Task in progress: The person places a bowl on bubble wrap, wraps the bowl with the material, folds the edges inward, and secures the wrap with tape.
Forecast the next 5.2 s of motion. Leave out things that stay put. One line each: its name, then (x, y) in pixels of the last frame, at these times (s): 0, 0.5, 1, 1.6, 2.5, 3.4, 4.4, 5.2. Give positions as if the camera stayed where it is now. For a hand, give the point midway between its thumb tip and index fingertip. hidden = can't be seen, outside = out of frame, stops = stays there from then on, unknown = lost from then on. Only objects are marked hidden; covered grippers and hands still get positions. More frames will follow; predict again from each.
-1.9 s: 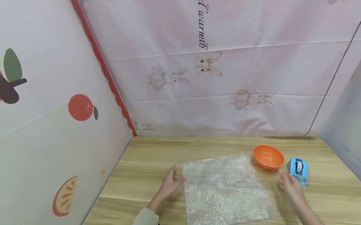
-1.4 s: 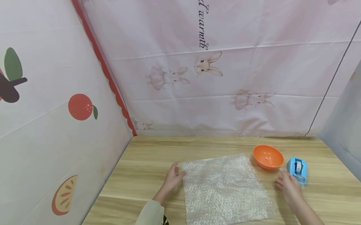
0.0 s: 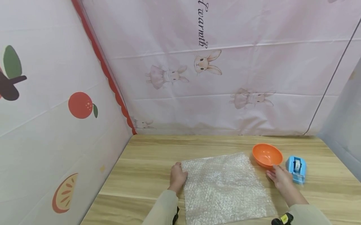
orange plastic bowl: (267, 156) (267, 156) (266, 155) (265, 155) (249, 159) (231, 167) (224, 173) (223, 173)
right hand: (274, 164) (274, 163) (274, 163) (273, 162) (258, 164) (241, 173) (234, 178) (233, 180)

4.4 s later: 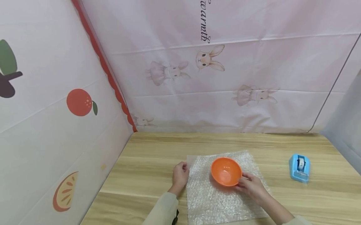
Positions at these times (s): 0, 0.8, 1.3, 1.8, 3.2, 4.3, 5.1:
left hand: (185, 167) (189, 165) (190, 162) (195, 159) (222, 176) (219, 178) (220, 181)

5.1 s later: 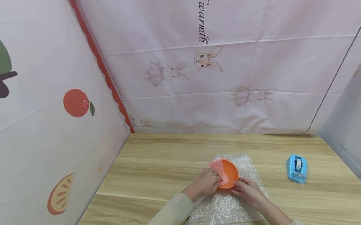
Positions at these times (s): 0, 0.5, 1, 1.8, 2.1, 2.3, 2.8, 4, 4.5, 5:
right hand: (233, 180) (250, 165) (255, 161) (253, 163) (250, 163) (246, 164) (243, 160) (235, 165) (227, 172) (225, 180)

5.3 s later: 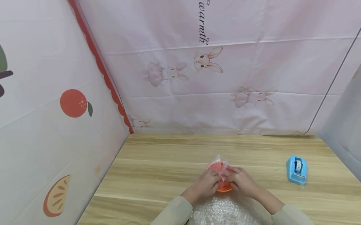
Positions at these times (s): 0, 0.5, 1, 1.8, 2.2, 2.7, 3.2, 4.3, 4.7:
left hand: (218, 182) (220, 182) (222, 191) stops
right hand: (226, 182) (228, 184) (226, 184) (223, 164) (222, 164) (218, 164) (224, 159) (258, 193) (262, 212)

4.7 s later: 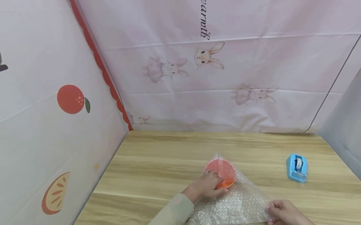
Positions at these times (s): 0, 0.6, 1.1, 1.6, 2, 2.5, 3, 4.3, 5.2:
clear bubble wrap sheet: (228, 195) (228, 194) (225, 194) (221, 194) (221, 190) (220, 189) (220, 188) (215, 190) (213, 189)
left hand: (221, 188) (219, 190) (220, 188) (222, 185) (220, 183) (219, 182) (214, 187) (214, 181) (208, 174)
right hand: (262, 211) (258, 201) (246, 187) (235, 177) (226, 170) (222, 170) (219, 171) (216, 180) (217, 183)

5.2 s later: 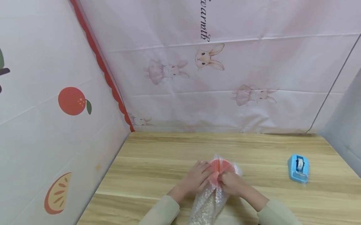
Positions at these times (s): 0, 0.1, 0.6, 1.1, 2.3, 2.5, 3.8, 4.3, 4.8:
clear bubble wrap sheet: (214, 189) (214, 189) (214, 189) (213, 189) (219, 185) (220, 184) (223, 178) stops
left hand: (209, 175) (205, 175) (188, 201) (190, 211) (205, 189) (208, 184) (215, 164) (215, 173) (217, 178)

